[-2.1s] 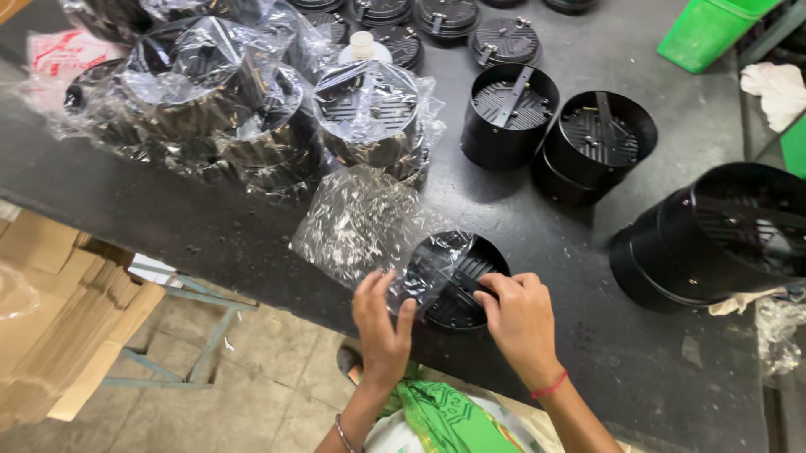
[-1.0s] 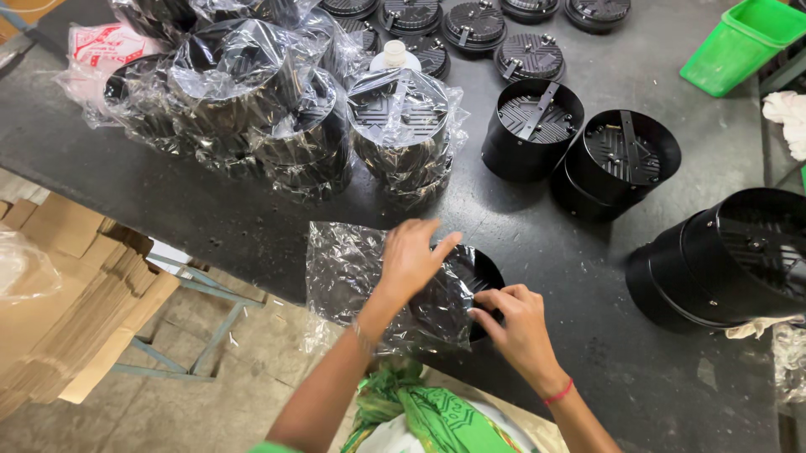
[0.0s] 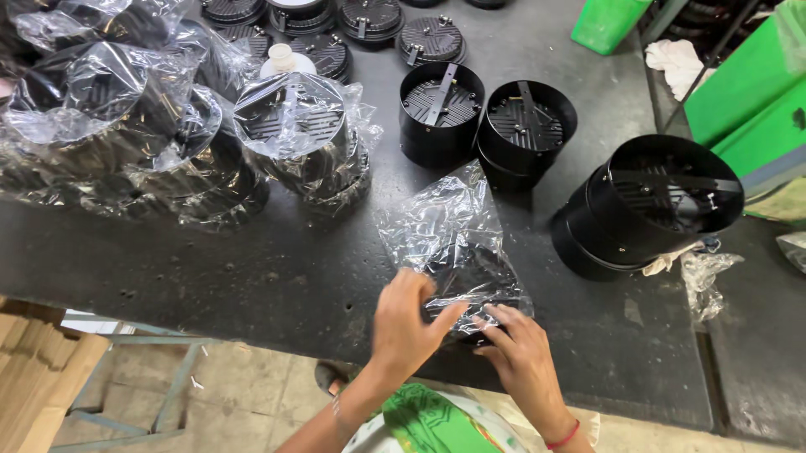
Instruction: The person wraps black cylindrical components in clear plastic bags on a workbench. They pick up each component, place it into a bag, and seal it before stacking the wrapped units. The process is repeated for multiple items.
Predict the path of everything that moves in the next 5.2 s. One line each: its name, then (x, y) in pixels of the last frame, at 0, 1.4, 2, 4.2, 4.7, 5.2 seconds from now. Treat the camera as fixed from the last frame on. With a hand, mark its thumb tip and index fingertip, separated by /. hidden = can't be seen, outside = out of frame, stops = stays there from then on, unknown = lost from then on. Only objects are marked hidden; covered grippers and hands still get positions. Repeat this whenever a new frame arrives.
black cylindrical light housing: (469, 292) (433, 214) (429, 205) (244, 94) stops
clear plastic bag: (453, 252) (436, 227) (427, 203) (244, 88) stops
clear plastic bag: (705, 282) (705, 282) (705, 282) (705, 282) (705, 282) (685, 293)
left hand: (461, 307)/(433, 301) (433, 266)/(446, 252) (421, 226)/(417, 207) (102, 299)/(93, 289) unknown
right hand: (480, 351)/(478, 322) (472, 262)/(476, 232) (461, 237)/(454, 223) (287, 278)/(287, 264) (633, 299)/(643, 293) (720, 322)/(723, 320)

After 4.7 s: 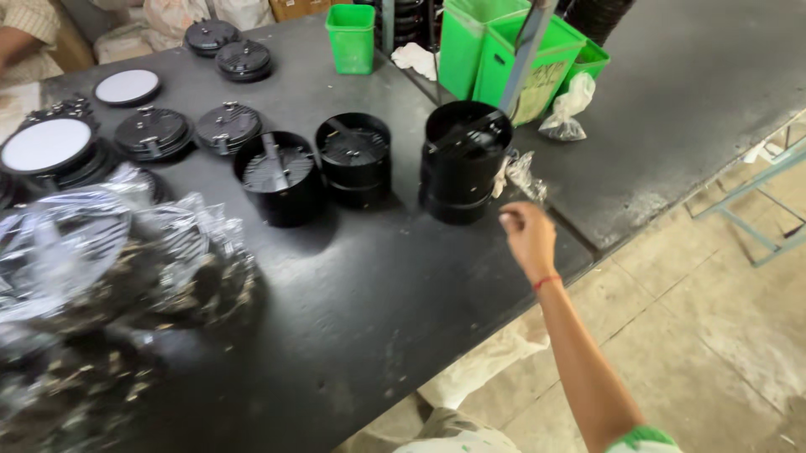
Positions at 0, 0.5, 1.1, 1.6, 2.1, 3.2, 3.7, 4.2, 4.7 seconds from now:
clear plastic bag: (526, 179) (525, 190) (482, 277) (408, 320) (388, 333) (418, 301) (374, 301) (340, 322) (356, 336)
right hand: (502, 213)/(505, 206) (553, 194)/(553, 191) (529, 228)/(527, 232) (442, 245)/(442, 249) (416, 279)/(420, 266) (385, 326)/(350, 294) (364, 310)/(328, 278) (396, 328)/(362, 291) (437, 353)/(390, 301)

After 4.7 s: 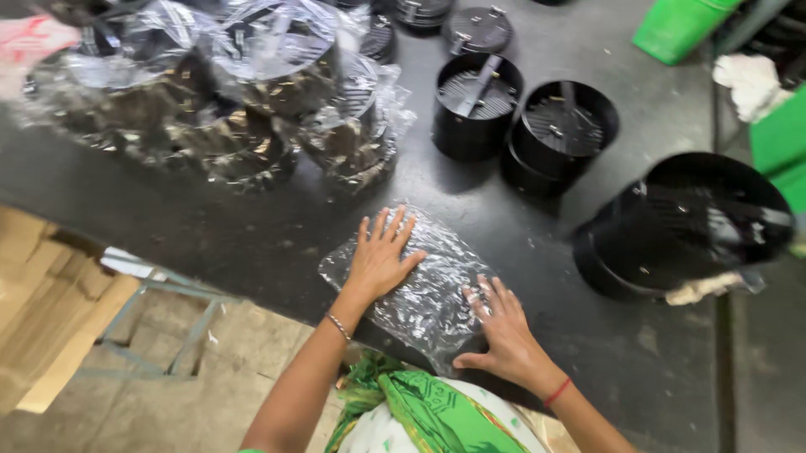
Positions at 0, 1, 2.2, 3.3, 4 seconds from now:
black cylindrical light housing: (708, 214) (708, 214) (663, 312) (544, 334) (501, 324)
clear plastic bag: (413, 284) (414, 281) (400, 245) (409, 230) (415, 226)
left hand: (424, 253)/(413, 215) (428, 254)/(413, 216) (429, 292)/(435, 282) (438, 278)/(458, 252) (435, 288)/(477, 243)
right hand: (457, 364)/(463, 286) (454, 358)/(454, 364) (696, 358)/(693, 335) (569, 387)/(574, 372) (531, 383)/(524, 378)

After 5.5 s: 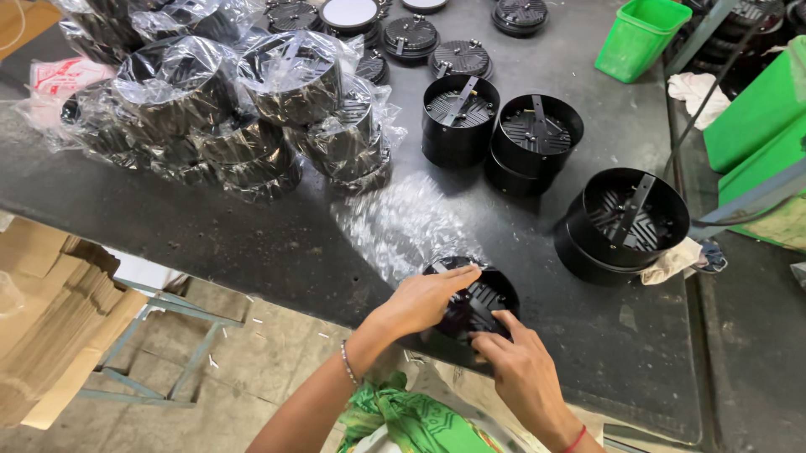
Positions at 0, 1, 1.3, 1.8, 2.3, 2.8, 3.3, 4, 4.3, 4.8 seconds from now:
black cylindrical light housing: (471, 305) (442, 273) (440, 275) (433, 299) (439, 280) (431, 254) (432, 250) (419, 238) (424, 238) (426, 234)
clear plastic bag: (405, 233) (386, 274) (381, 277) (390, 298) (416, 268) (429, 249) (433, 261) (431, 263) (422, 247) (420, 236)
left hand: (445, 302)/(481, 273) (451, 339)/(451, 331) (458, 275)/(443, 259) (480, 256)/(481, 250) (531, 294)/(544, 271) (482, 327)/(457, 272) (416, 331)/(396, 291) (405, 310)/(410, 260) (428, 292)/(437, 269) (424, 257)/(422, 238)
right hand: (497, 357)/(478, 343) (476, 321)/(465, 310) (474, 329)/(460, 321) (500, 338)/(476, 324) (484, 329)/(480, 307) (448, 313)/(435, 283) (455, 295)/(437, 278) (495, 317)/(518, 270) (466, 282)/(466, 260) (460, 252)/(470, 245)

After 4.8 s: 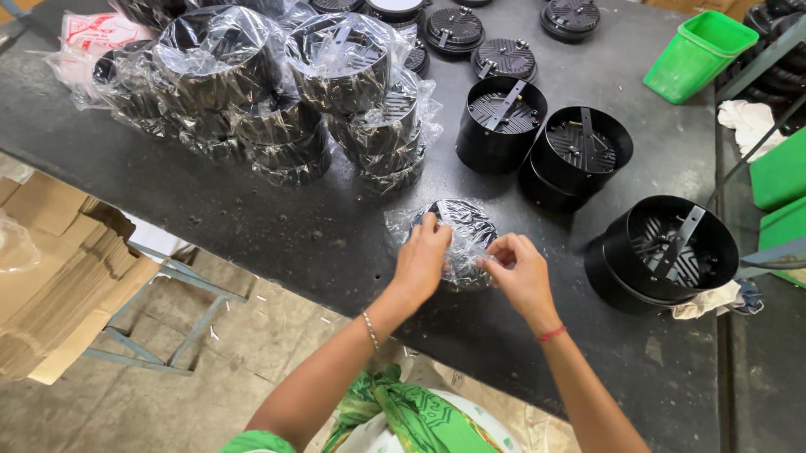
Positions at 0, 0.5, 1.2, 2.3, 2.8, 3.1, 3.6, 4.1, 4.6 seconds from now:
black cylindrical light housing: (456, 242) (451, 236) (454, 233) (329, 199) stops
clear plastic bag: (447, 242) (443, 232) (449, 231) (327, 202) stops
clear outer plastic bag: (16, 245) (16, 245) (16, 245) (16, 245) (76, 217) (175, 216) (322, 279) (438, 301) (442, 310)
left hand: (443, 261)/(444, 241) (460, 292)/(452, 274) (466, 284)/(465, 282) (80, 269)/(64, 249) (57, 231)/(48, 203) (176, 261)/(185, 230) (313, 363)/(350, 338) (434, 368)/(460, 320) (428, 364)/(463, 310)
right hand: (481, 260)/(493, 254) (470, 298)/(474, 261) (496, 284)/(492, 271) (390, 246)/(394, 240) (276, 277)/(269, 270) (227, 276)/(205, 244) (332, 294)/(359, 269) (459, 339)/(463, 327) (459, 389)/(455, 374)

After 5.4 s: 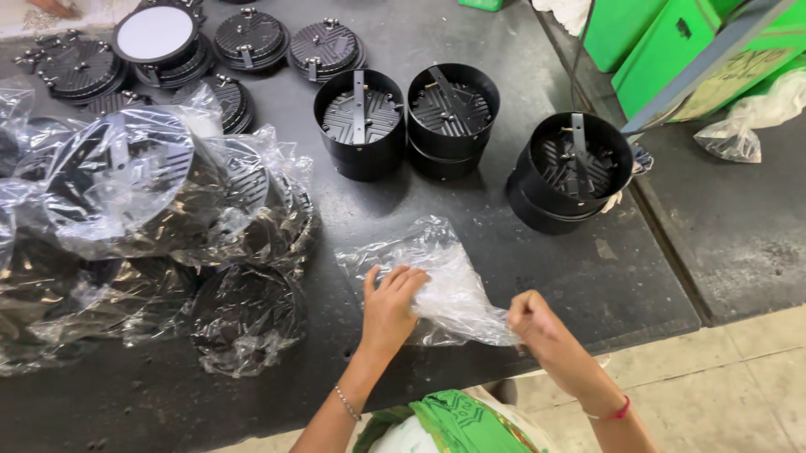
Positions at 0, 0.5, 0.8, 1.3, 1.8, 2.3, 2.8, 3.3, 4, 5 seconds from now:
clear outer plastic bag: (422, 283) (418, 278) (393, 281) (380, 290) (394, 286) (404, 278) (395, 278) (484, 263) (467, 274) (400, 272)
clear plastic bag: hidden (509, 279) (522, 288) (666, 216) (646, 171) (672, 168) stops
crumpled clear plastic bags: hidden hidden hidden hidden hidden hidden hidden (539, 295) (554, 262) (664, 248)
left hand: (415, 305)/(426, 274) (480, 303)/(486, 270) (439, 296)/(434, 277) (407, 288)/(407, 260) (422, 283)/(423, 257) (423, 278)/(437, 239) (408, 289)/(418, 243) (509, 285)/(507, 246) (452, 293)/(470, 247) (396, 286)/(383, 249)
right hand: (506, 320)/(510, 318) (514, 280)/(508, 275) (548, 278)/(549, 277) (683, 277)/(667, 255) (581, 189)/(592, 186) (593, 229)/(596, 211) (462, 260)/(446, 251) (564, 301)/(559, 293) (602, 279)/(604, 263) (649, 289)/(645, 269)

